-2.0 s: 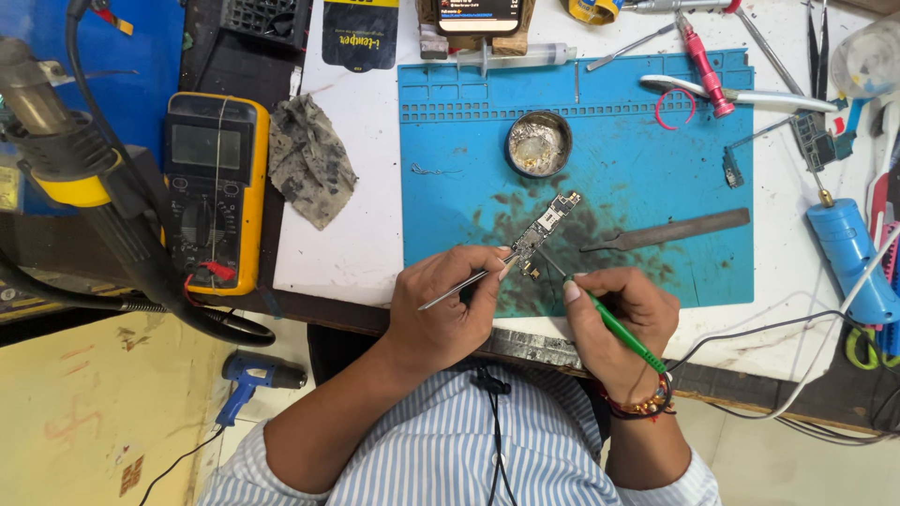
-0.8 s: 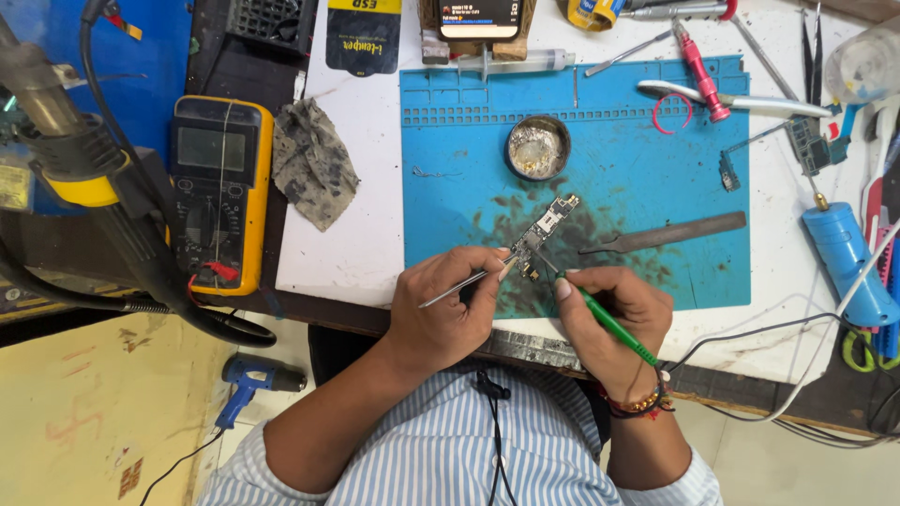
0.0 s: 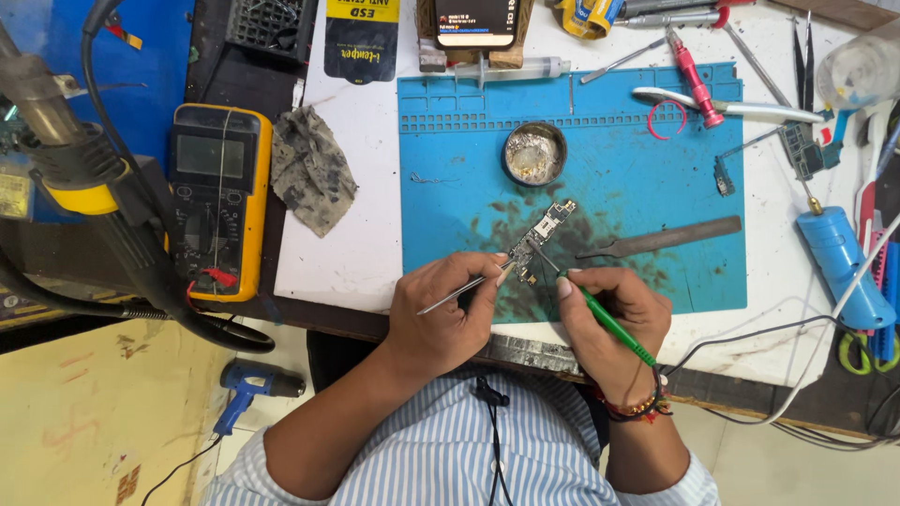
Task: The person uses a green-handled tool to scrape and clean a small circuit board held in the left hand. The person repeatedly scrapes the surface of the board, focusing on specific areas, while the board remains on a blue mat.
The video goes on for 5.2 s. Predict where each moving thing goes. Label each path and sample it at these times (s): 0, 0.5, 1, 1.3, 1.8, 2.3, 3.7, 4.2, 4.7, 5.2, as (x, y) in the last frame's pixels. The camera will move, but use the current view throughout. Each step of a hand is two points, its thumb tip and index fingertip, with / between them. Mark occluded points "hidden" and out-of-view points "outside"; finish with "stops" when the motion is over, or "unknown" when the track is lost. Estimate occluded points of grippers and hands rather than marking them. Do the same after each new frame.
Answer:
green-handled scraping tool: (599, 312) (596, 316) (595, 312) (598, 312) (599, 311) (600, 312) (609, 307) (605, 306) (604, 306) (633, 295)
silver metal tweezers: (461, 290) (461, 290) (461, 290) (462, 291) (460, 291) (461, 290) (461, 288) (462, 290) (461, 291) (452, 268)
right hand: (565, 285)/(573, 279) (563, 285)/(572, 279) (564, 284)/(572, 278) (566, 284)/(573, 277) (569, 286)/(576, 280) (569, 285)/(577, 281) (582, 279)/(590, 274) (575, 277)/(583, 271) (575, 277)/(583, 272) (612, 273)/(623, 259)

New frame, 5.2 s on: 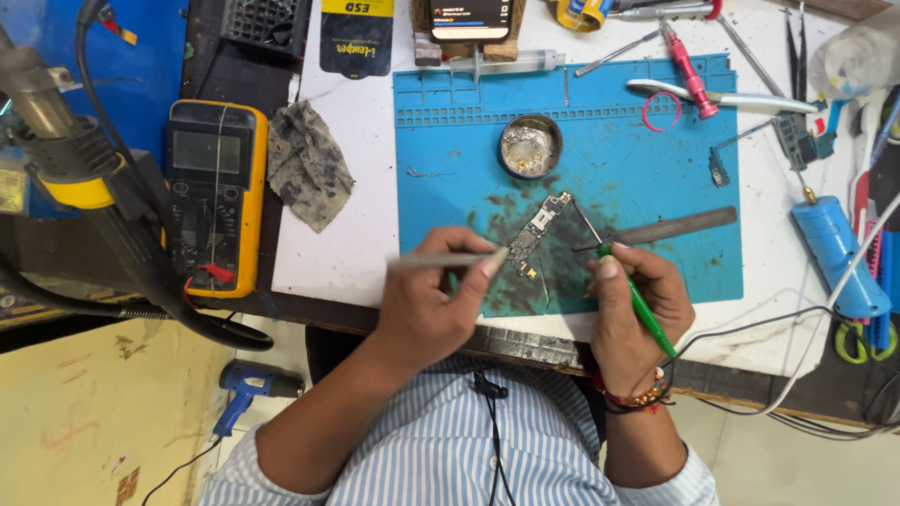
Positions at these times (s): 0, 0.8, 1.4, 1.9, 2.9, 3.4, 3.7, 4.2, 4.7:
green-handled scraping tool: (629, 285) (621, 289) (594, 305) stops
silver metal tweezers: (447, 260) (456, 177) stops
left hand: (490, 259)/(482, 246) (515, 279)/(499, 232) (507, 274)/(498, 234) stops
right hand: (608, 263)/(619, 249) (595, 271)/(607, 255) (569, 275)/(574, 270) stops

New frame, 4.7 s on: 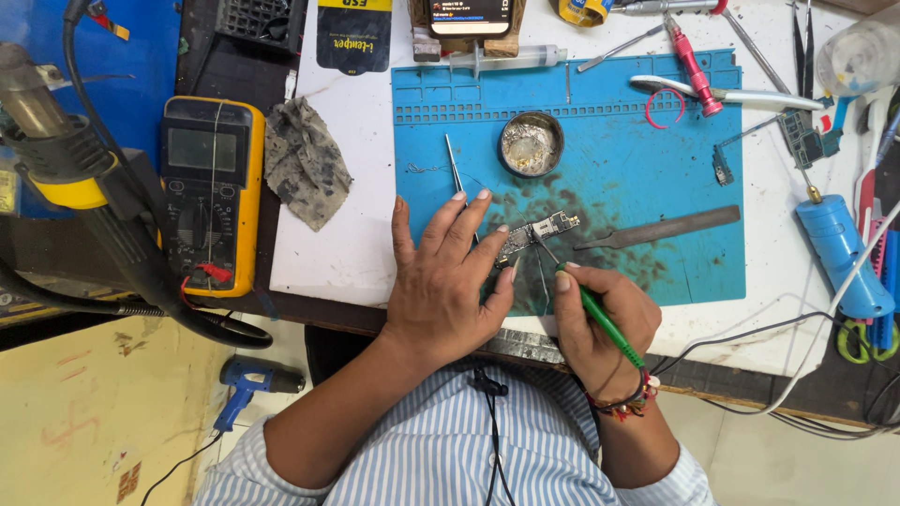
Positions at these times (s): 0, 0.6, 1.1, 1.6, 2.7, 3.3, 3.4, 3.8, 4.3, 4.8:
green-handled scraping tool: (591, 305) (590, 306) (590, 306) (590, 306) (566, 324) stops
left hand: (509, 275)/(498, 235) (509, 275)/(499, 235) (507, 275)/(498, 235) (507, 275)/(498, 235) (501, 286)/(489, 271) stops
right hand: (565, 277)/(573, 273) (562, 278)/(571, 272) (564, 276)/(572, 271) (564, 276)/(571, 272) (542, 297)/(554, 298) (539, 300)/(554, 301) (539, 300)/(555, 302) (542, 300)/(559, 302) stops

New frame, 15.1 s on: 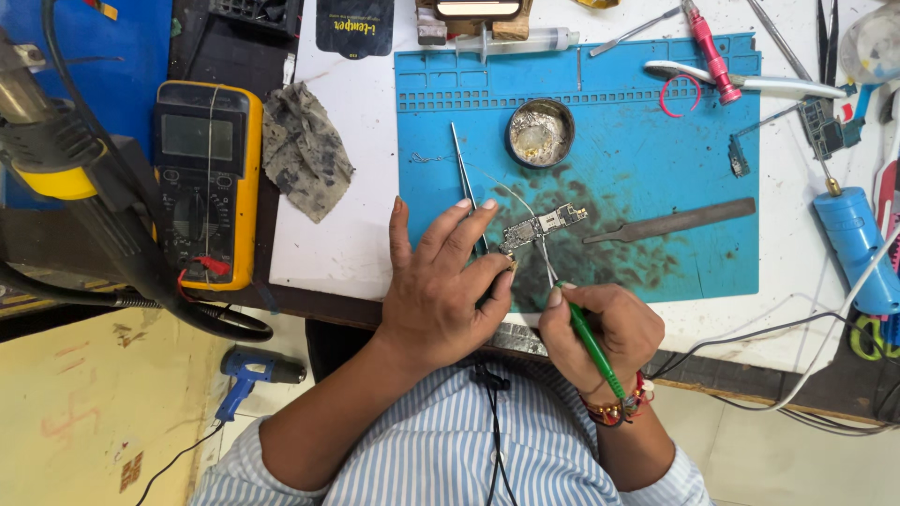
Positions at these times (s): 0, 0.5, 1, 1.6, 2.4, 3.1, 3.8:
right hand: (560, 292)/(573, 297) (560, 291)/(575, 297) (562, 289)/(576, 294) (564, 288)/(576, 293) (554, 294)/(568, 298) (546, 299)/(562, 301) (544, 302)/(560, 303)

